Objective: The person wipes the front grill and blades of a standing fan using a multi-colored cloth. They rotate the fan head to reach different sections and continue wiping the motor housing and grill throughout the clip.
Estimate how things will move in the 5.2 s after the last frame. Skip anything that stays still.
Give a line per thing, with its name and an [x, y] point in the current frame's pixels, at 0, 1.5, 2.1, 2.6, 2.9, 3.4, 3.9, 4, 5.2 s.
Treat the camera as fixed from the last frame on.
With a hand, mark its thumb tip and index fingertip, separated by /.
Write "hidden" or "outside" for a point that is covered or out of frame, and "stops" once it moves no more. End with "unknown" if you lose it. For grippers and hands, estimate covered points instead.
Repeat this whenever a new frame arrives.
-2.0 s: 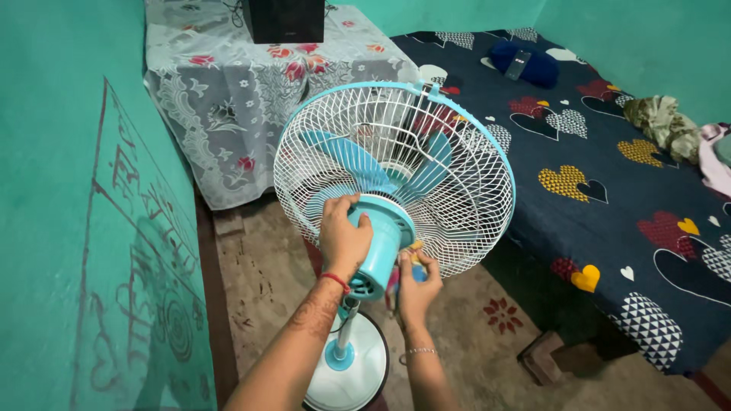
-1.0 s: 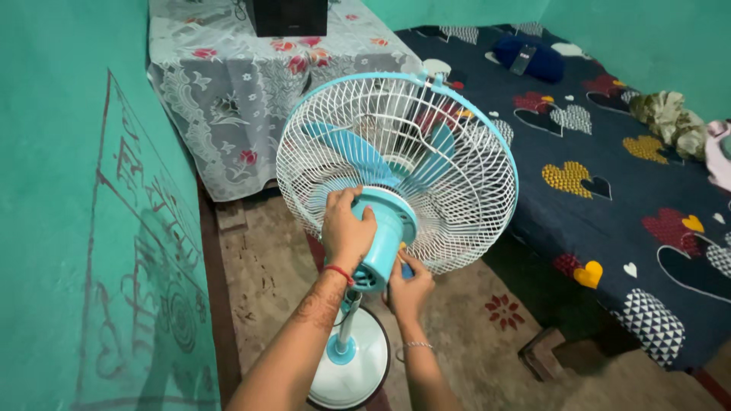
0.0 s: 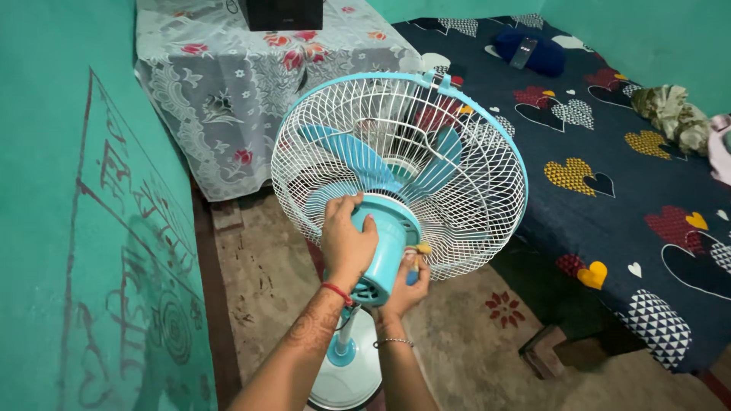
blue and white standing fan: [389, 208] [389, 208] [386, 208] [384, 213] [390, 216] [386, 204] [393, 196] [395, 193] [384, 206]
multi-colored cloth: [416, 261] [400, 225] [384, 242] [367, 266] [386, 244] [366, 231] [376, 215] [373, 212] [336, 242]
left hand: [369, 218]/[361, 197] [364, 205]/[364, 199] [361, 191]/[363, 202] [328, 197]/[344, 194] [370, 245]/[356, 213] [387, 234]/[376, 200] [386, 227]/[378, 204] [382, 219]/[376, 203] [351, 246]/[344, 232]
right hand: [408, 255]/[408, 253] [405, 233]/[403, 216] [376, 243]/[377, 234] [366, 267]/[368, 260] [412, 218]/[414, 192] [414, 192]/[395, 171] [403, 226]/[401, 186] [402, 227]/[400, 187] [389, 227]/[385, 188]

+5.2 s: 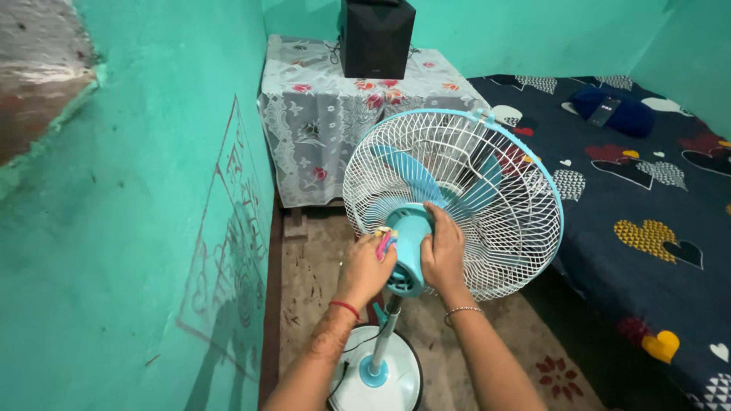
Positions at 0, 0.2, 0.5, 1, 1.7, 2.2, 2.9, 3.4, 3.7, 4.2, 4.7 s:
multi-colored cloth: [383, 242] [381, 225] [400, 224] [375, 247] [396, 230] [376, 261] [375, 263] [400, 259] [393, 270] [406, 237] [380, 262]
left hand: [395, 247]/[390, 236] [386, 231]/[387, 209] [397, 225]/[407, 212] [372, 249]/[383, 237] [401, 230]/[404, 220] [380, 238]/[389, 242] [365, 243]/[372, 244] [425, 271]/[416, 247] [426, 283]/[424, 258] [413, 243]/[405, 225] [420, 242]/[408, 223]
right hand: [428, 237]/[429, 205] [426, 233]/[426, 208] [426, 223]/[423, 201] [423, 216]/[416, 198] [434, 218]/[425, 197] [438, 220]/[416, 204] [430, 218]/[411, 209] [430, 220]/[414, 206] [421, 230]/[407, 217] [420, 249]/[401, 217] [435, 246]/[412, 214]

